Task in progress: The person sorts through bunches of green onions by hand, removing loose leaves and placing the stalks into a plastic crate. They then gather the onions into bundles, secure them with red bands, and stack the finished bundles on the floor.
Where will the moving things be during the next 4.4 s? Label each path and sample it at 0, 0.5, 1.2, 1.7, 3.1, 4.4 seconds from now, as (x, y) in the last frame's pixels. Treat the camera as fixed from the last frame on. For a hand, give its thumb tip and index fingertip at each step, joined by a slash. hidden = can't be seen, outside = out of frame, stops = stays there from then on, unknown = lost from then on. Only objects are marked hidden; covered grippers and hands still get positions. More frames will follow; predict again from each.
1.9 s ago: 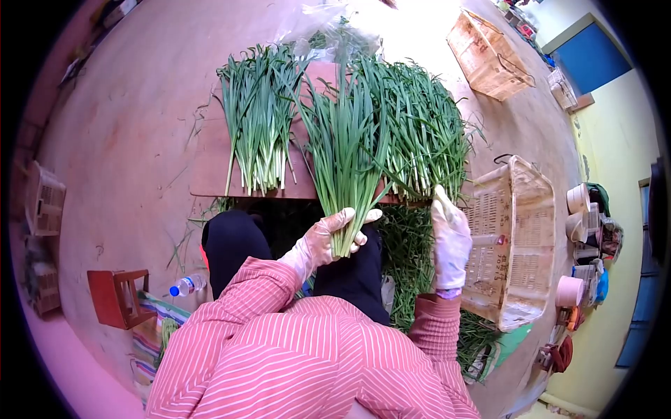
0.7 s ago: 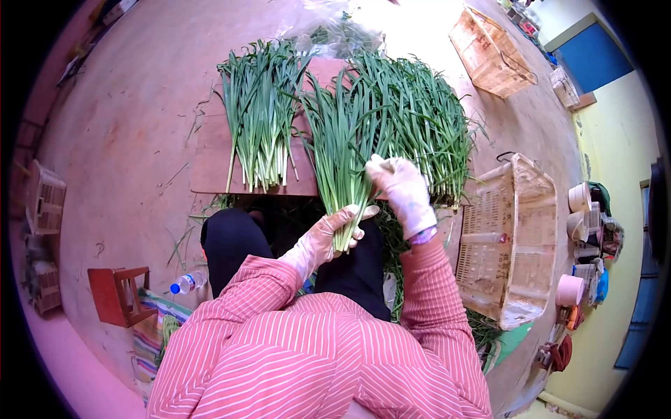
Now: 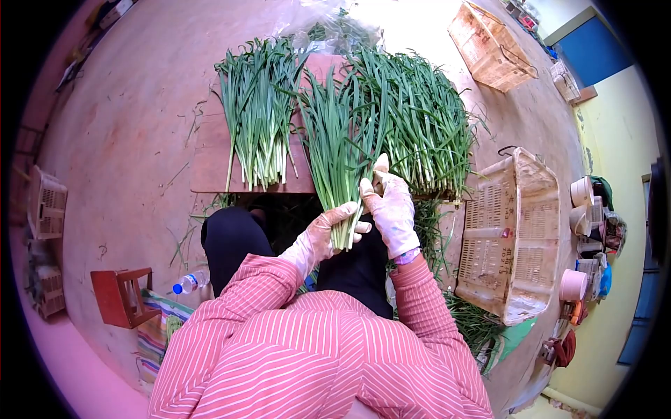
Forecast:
bunch of green onions: (340, 157) (343, 157) (338, 157) (347, 160) (329, 162) (322, 170)
left hand: (346, 205)/(358, 206) (353, 211)/(366, 207) (358, 210)/(368, 209) (361, 226)/(357, 224) (338, 223)/(344, 223) (318, 202)/(340, 211)
right hand: (365, 186)/(377, 177) (390, 137)/(392, 130) (384, 126)/(381, 139) (434, 148)/(441, 150) (330, 192)/(323, 193) (331, 177)/(352, 147)

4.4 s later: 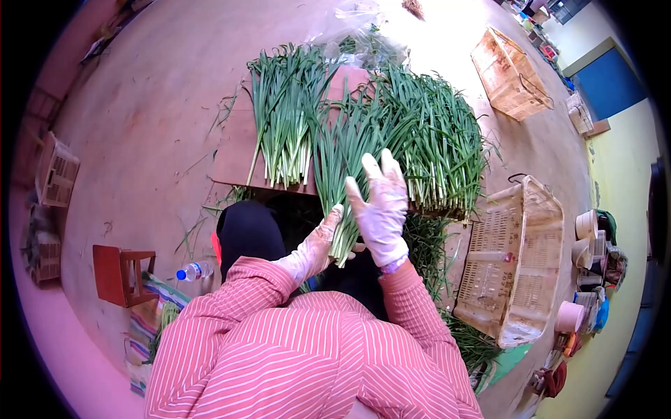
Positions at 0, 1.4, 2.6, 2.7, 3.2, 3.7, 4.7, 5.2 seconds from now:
bunch of green onions: (344, 176) (339, 174) (348, 166) (349, 164) (355, 167) (369, 173) (365, 175) (361, 170)
single thin green onion stalk: hidden hidden hidden hidden (357, 189) (515, 335) hidden hidden
left hand: (337, 206)/(356, 217) (338, 211)/(349, 215) (343, 205)/(349, 211) (342, 206)/(348, 210) (341, 208)/(350, 209) (357, 210)/(359, 214) (358, 216)/(359, 217) (359, 218)/(365, 217)
right hand: (354, 182)/(377, 157) (349, 190)/(374, 154) (349, 186)/(352, 181) (343, 189)/(342, 188) (349, 207)/(337, 206) (494, 341)/(487, 335) (439, 287)/(429, 287) (367, 196)/(368, 216)

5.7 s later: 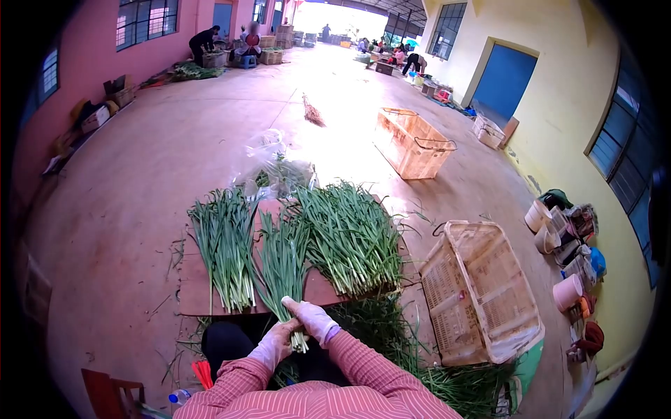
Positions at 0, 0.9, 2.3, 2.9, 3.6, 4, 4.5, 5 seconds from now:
bunch of green onions: (284, 279) (303, 260) (286, 245) (238, 267) (231, 276) (227, 274) (233, 271) (228, 265)
left hand: (302, 316)/(306, 314) (310, 325)/(307, 310) (290, 283)/(287, 269) (259, 270)/(264, 254) (236, 267)/(239, 255) (241, 267)/(241, 256) (257, 276)/(258, 262) (263, 281)/(265, 266)
right hand: (288, 297)/(288, 315) (294, 261)/(283, 260) (279, 276)/(277, 259) (319, 261)/(322, 247) (309, 301)/(306, 309) (349, 311)/(355, 313) (301, 312)/(314, 316) (292, 316)/(304, 318)

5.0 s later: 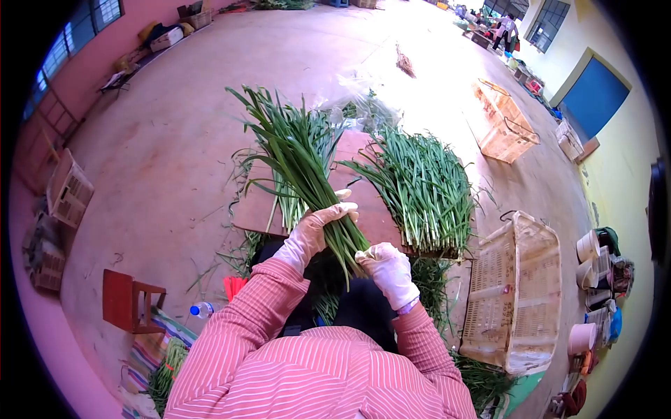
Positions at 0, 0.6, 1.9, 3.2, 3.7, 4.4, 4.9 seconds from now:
bunch of green onions: (307, 183) (316, 184) (287, 209) (354, 227) (352, 227) (394, 234) (391, 238)
left hand: (342, 208)/(345, 194) (346, 211)/(351, 196) (313, 202)/(317, 199) (365, 265)/(374, 264) (365, 268)/(371, 265) (362, 287)/(360, 278) (374, 302)/(367, 283)
right hand: (359, 254)/(370, 259) (361, 254)/(367, 265) (356, 231)/(367, 199) (349, 280)/(337, 280) (387, 274)/(372, 284) (370, 252)/(367, 245) (377, 252)/(372, 234)

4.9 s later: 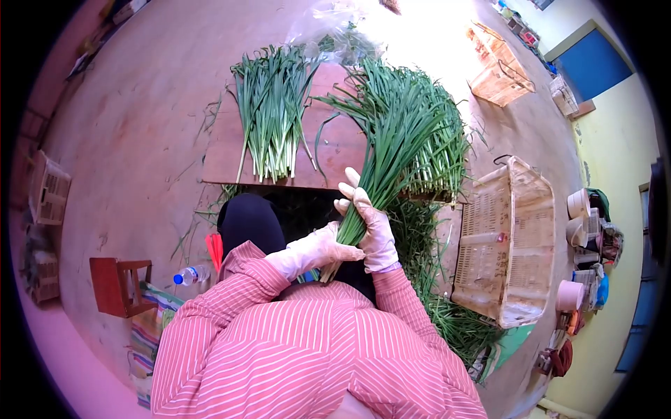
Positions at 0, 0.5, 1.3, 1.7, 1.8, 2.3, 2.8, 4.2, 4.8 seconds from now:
bunch of green onions: (377, 180) (363, 186) (353, 182) (356, 182) (356, 182) (353, 183) (352, 182) (376, 187) (356, 197)
single thin green onion stalk: hidden hidden hidden hidden hidden hidden (375, 189) outside hidden
left hand: (361, 255)/(352, 232) (356, 238)/(357, 235) (354, 235)/(352, 232) (352, 226)/(352, 229) (349, 224)/(351, 226) (349, 227)/(349, 228) (349, 227)/(348, 225) (361, 222)/(362, 225) (355, 241)/(351, 242)
right hand: (362, 198)/(356, 176) (368, 201)/(357, 189) (365, 173)/(366, 190) (384, 179)/(379, 187) (389, 180)/(383, 181) (393, 186)/(384, 182) (381, 187)/(376, 188) outside (403, 255)/(391, 239)

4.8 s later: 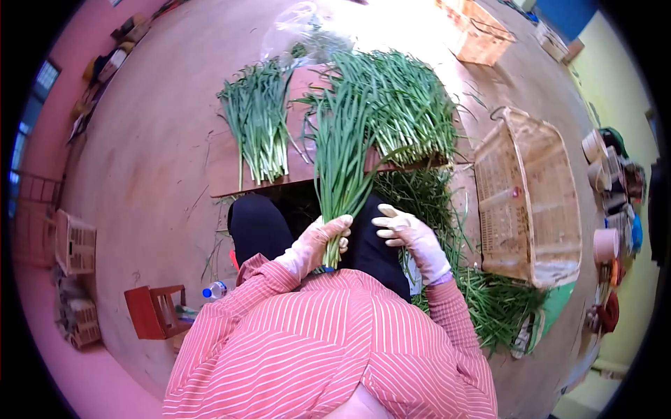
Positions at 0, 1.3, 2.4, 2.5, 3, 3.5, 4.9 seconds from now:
bunch of green onions: (341, 176) (296, 86) (283, 123) (288, 124) (279, 129) (208, 124) (254, 111)
loose green onion leaf: (304, 134) (304, 134) (304, 134) (304, 134) (304, 134) (304, 134) (294, 152)
left hand: (347, 218)/(346, 220) (327, 124)/(327, 109) (295, 110)/(310, 116) (299, 113)/(311, 124) (314, 142)/(295, 143) (227, 129)/(217, 132) (288, 120)/(288, 128)
right hand: (397, 221)/(387, 210) (283, 104)/(287, 91) (300, 178)/(290, 183) (306, 178)/(296, 182) (305, 201)/(307, 198) (319, 185)/(320, 182) (291, 152)/(296, 149)

